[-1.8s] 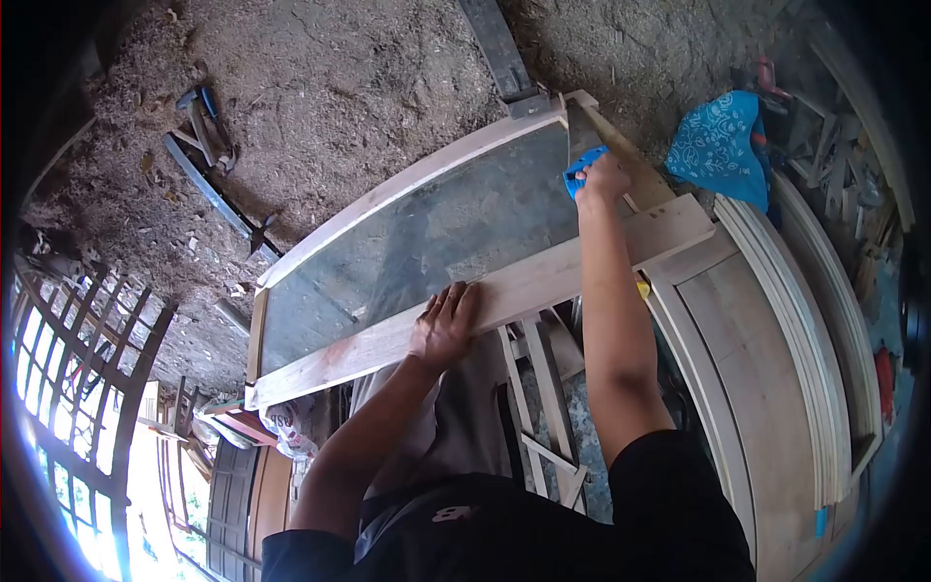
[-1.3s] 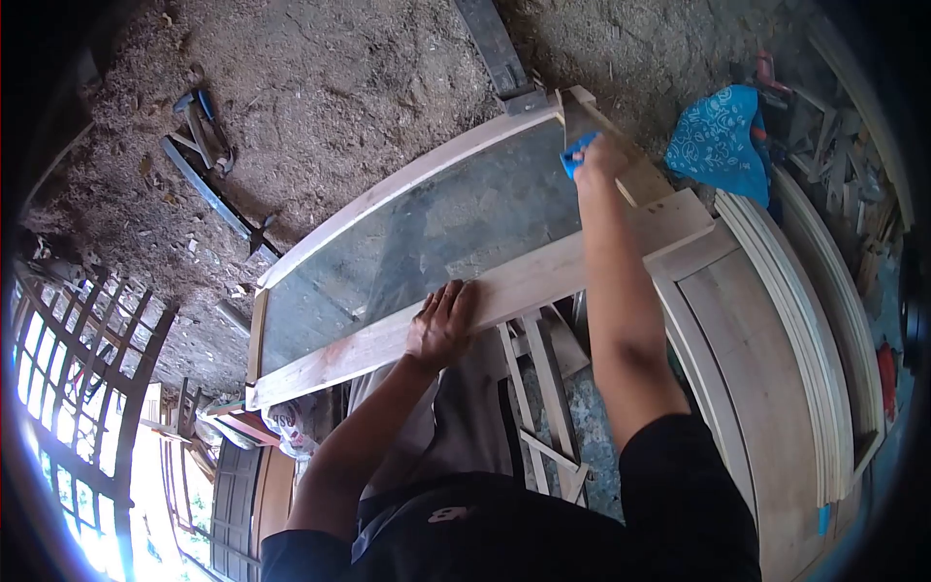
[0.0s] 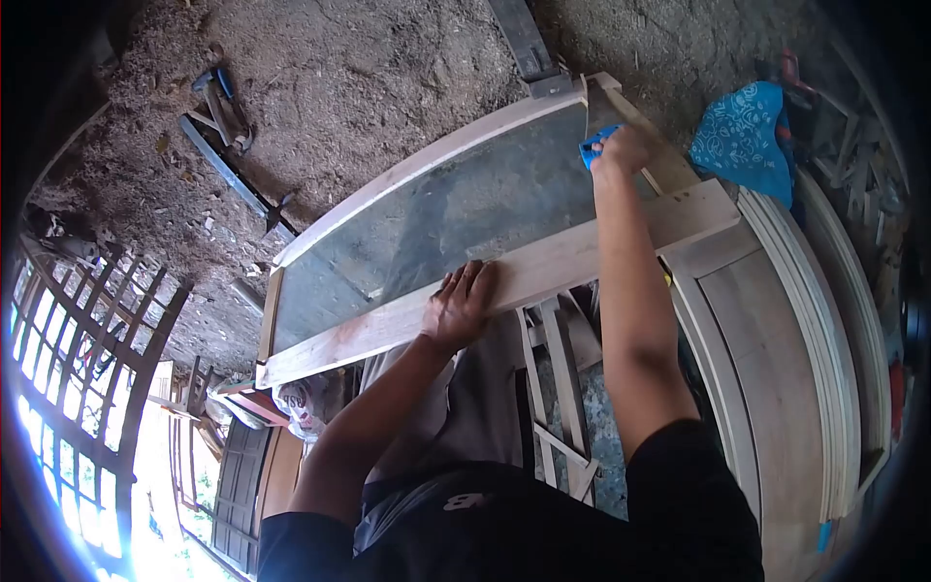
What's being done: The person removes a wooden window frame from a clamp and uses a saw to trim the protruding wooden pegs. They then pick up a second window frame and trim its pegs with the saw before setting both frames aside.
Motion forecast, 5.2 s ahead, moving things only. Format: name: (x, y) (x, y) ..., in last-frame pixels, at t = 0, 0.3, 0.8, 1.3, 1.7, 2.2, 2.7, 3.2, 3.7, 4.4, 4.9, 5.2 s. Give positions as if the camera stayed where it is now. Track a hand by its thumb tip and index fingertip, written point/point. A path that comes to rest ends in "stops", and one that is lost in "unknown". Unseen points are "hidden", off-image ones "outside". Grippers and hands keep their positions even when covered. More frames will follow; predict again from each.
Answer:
wooden window frame with glass pane: (451, 224) (446, 227) (446, 229) (467, 235) (431, 288) (347, 309) (305, 332) (314, 321) stops
hand saw with blue handle: (589, 128) (587, 129) (580, 129) (780, 327) (692, 404) (391, 428) (258, 424) (256, 408) (266, 411) (264, 413) (258, 405) (258, 406)
left hand: (486, 306)/(491, 266) (484, 305)/(490, 266) (485, 307)/(491, 266) (482, 304)/(486, 262) (394, 347)/(340, 357) (339, 333)/(350, 322) (318, 350)/(324, 334) (316, 336)/(324, 318) (321, 342)/(327, 324) (323, 343)/(331, 320) (315, 353)/(324, 331) (320, 347)/(328, 326)
right hand: (617, 123)/(614, 128) (619, 123)/(615, 129) (620, 123)/(616, 128) (763, 386)/(748, 381) (685, 438)/(672, 430) (416, 462)/(423, 444) (268, 438)/(271, 431) (263, 422)/(267, 414) (274, 424)/(279, 419) (269, 422)/(275, 416) (264, 412)/(270, 407) (263, 412)/(268, 406)

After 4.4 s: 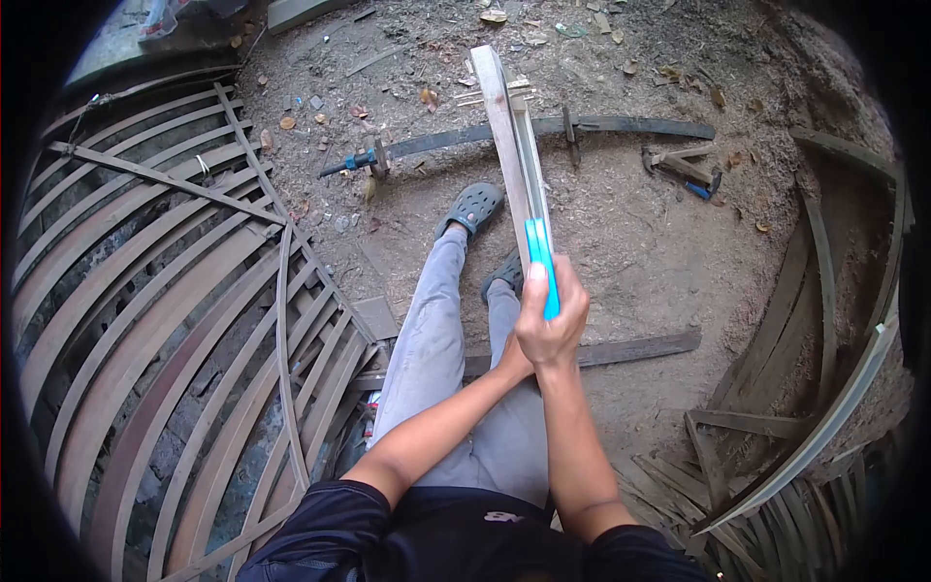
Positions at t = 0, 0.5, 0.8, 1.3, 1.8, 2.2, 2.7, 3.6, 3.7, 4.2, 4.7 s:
wooden window frame with glass pane: (545, 276) (544, 275) (542, 278) (545, 278) (542, 284) (540, 290) (541, 293) (545, 295) (545, 292) (555, 287) (559, 287)
hand saw with blue handle: (534, 208) (522, 153) (517, 146) (528, 176) (526, 188) (514, 187) (513, 209) (528, 228) (525, 214) (538, 172) (534, 186)
left hand: (562, 335)/(549, 308) (567, 338)/(550, 308) (564, 338)/(545, 303) (567, 337)/(543, 294) (564, 336)/(547, 304) (562, 341)/(548, 308) (561, 338)/(547, 307) (573, 329)/(536, 281) (587, 324)/(542, 281) (597, 333)/(557, 292) (598, 340)/(578, 316)
right hand: (540, 251)/(532, 258) (531, 203)/(526, 217) (530, 195)/(525, 206) (531, 212)/(530, 224) (527, 228)/(523, 235) (517, 234)/(516, 241) (514, 250)/(516, 262) (549, 301)/(549, 306) (539, 279)/(541, 289) (548, 235)/(550, 253) (528, 243)/(530, 255)

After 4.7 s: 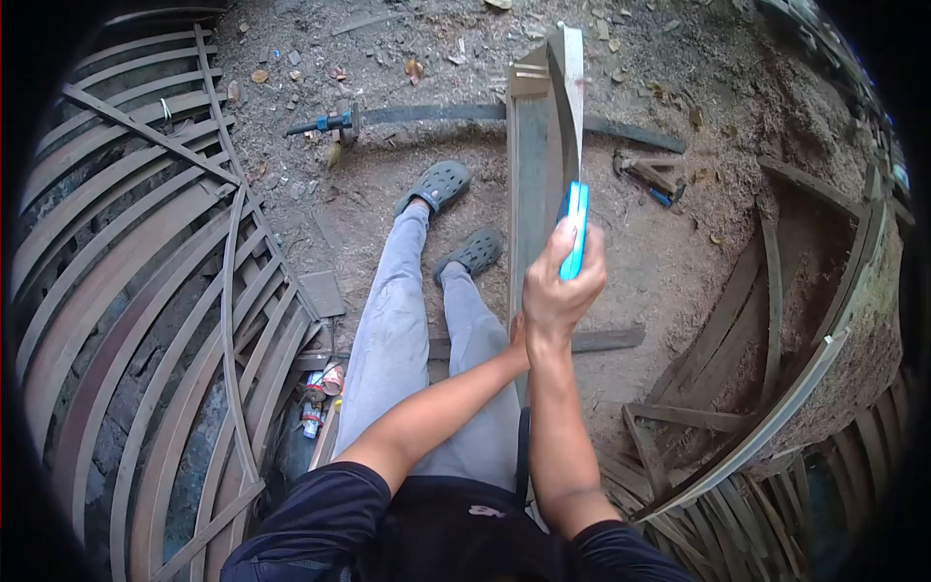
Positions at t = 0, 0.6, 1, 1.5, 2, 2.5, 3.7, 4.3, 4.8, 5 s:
wooden window frame with glass pane: (534, 272) (532, 280) (533, 276) (533, 276) (529, 271) (517, 247) (503, 242) stops
hand saw with blue handle: (573, 167) (572, 143) (579, 181) (568, 146) (552, 202) (593, 131) (526, 81) (526, 83) (527, 107) (528, 87)
left hand: (571, 327)/(550, 302) (566, 328)/(557, 321) (568, 325)/(560, 310) (567, 326)/(557, 302) (559, 320)/(537, 276) (526, 321)/(503, 281) (515, 333)/(506, 313) stops
right hand: (562, 220)/(555, 233) (568, 194)/(561, 200) (570, 236)/(565, 244) (563, 211)/(552, 225) (556, 248)/(552, 258) (602, 164)/(589, 179) (526, 97)/(521, 111) (529, 95)/(524, 110) (530, 116)/(525, 131) (531, 104)/(524, 117)

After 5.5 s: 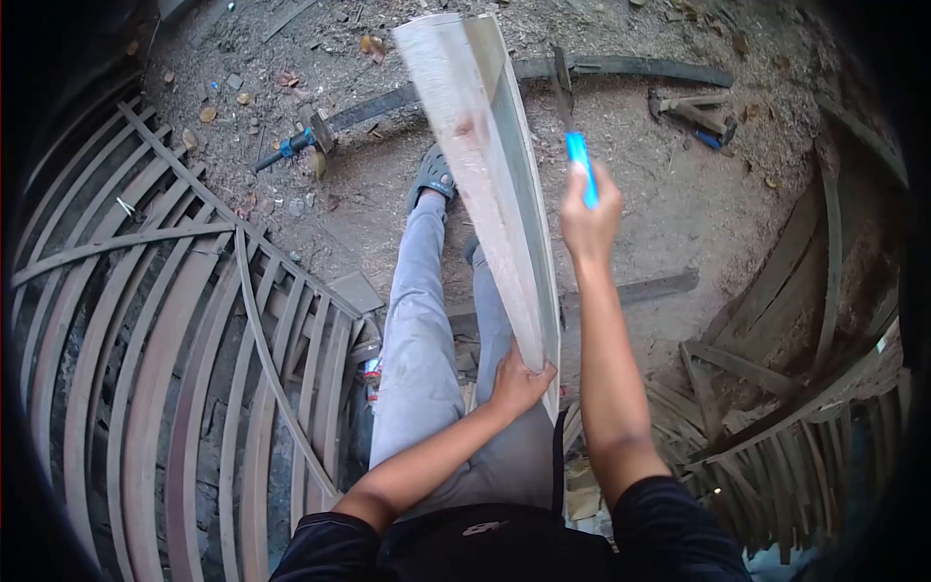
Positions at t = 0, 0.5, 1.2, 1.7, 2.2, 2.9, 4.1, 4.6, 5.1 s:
wooden window frame with glass pane: (527, 255) (563, 258) (556, 260) (551, 262) (549, 260) (544, 264) (545, 258) (562, 256) (589, 323)
hand saw with blue handle: (572, 128) (421, 127) (482, 93) (481, 79) (470, 75) (468, 100) (471, 80) (410, 310) (641, 523)
left hand: (548, 367)/(534, 337) (617, 351)/(576, 299) unknown
right hand: (579, 162)/(573, 174) (523, 217)/(519, 223) (497, 105)/(512, 127) (491, 90)/(506, 110) (474, 80)/(485, 102) (473, 113)/(487, 132) (481, 100)/(491, 120) (439, 386)/(457, 380) (608, 547)/(607, 544)

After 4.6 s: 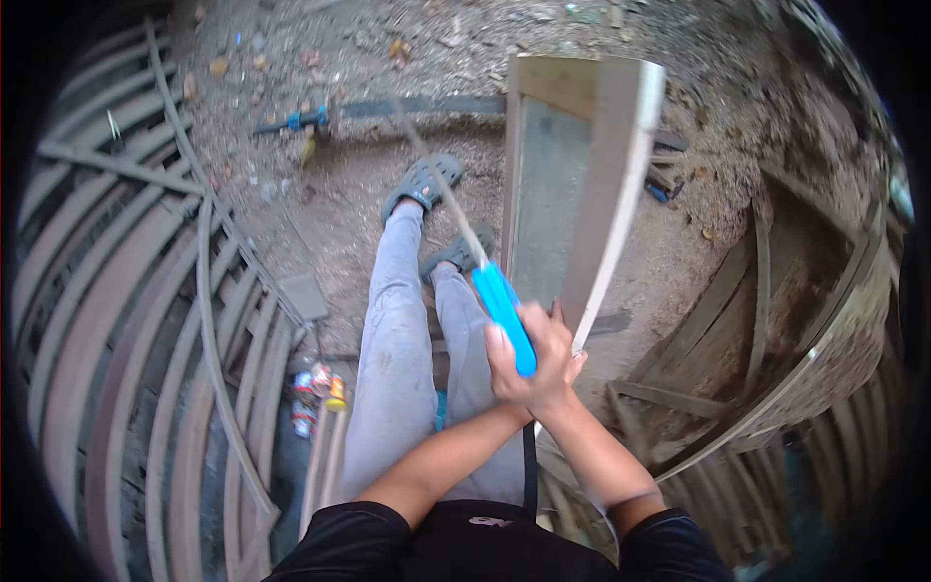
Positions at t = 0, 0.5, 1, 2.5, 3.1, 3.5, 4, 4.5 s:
wooden window frame with glass pane: (550, 262) (565, 323) (540, 371) (584, 444) (614, 448) (629, 446) (632, 455) (620, 465)
hand saw with blue handle: (477, 255) (621, 511) (454, 520) (390, 526) (454, 509) (550, 515) (595, 484) (626, 454)
left hand: (574, 356)/(544, 302) (562, 353)/(551, 339) (546, 366)/(532, 351) (618, 450)/(615, 435) (655, 455)/(651, 445) (673, 447)/(667, 441) (668, 475)/(665, 468) (653, 486)/(651, 479)
right hand: (496, 328)/(510, 325) (596, 535)/(591, 535) (448, 552)/(439, 554) (393, 550)/(379, 548) (458, 527)/(448, 522) (552, 528)/(544, 521) (592, 493)/(587, 490) (623, 460)/(623, 457)

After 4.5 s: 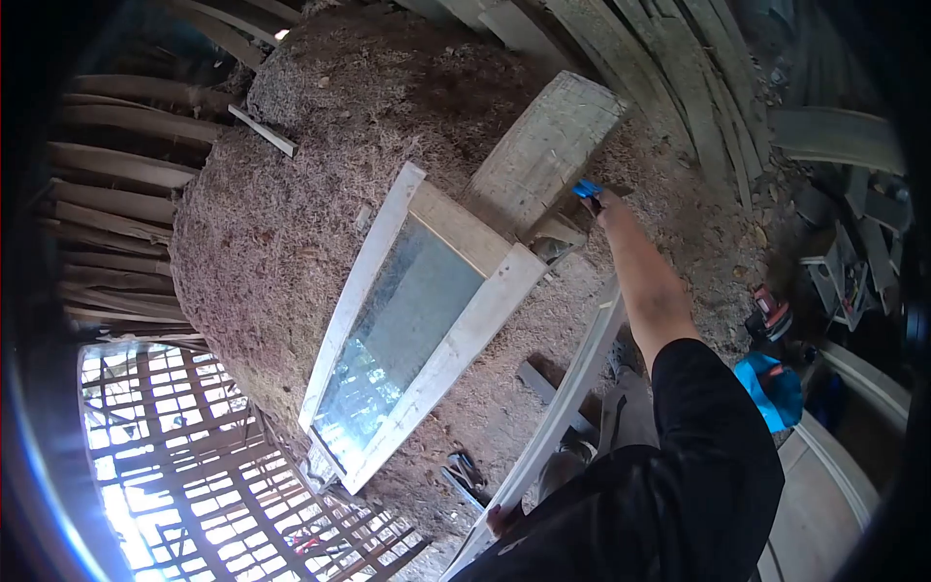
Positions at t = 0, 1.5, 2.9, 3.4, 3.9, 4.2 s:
wooden window frame with glass pane: (560, 422) (493, 493) (462, 557) (458, 544) (438, 506) (335, 528)
hand saw with blue handle: (582, 194) (572, 220) (572, 220) hidden hidden hidden
left hand: (488, 492)/(493, 486) (479, 518)/(488, 507) (445, 552)/(464, 538) (506, 499)/(524, 471) (495, 486)/(510, 440) (430, 516)/(449, 467)
right hand: (592, 191)/(591, 189) (592, 415)/(565, 418) (499, 545)/(474, 535) (465, 554)/(439, 532) outside/(396, 566) outside

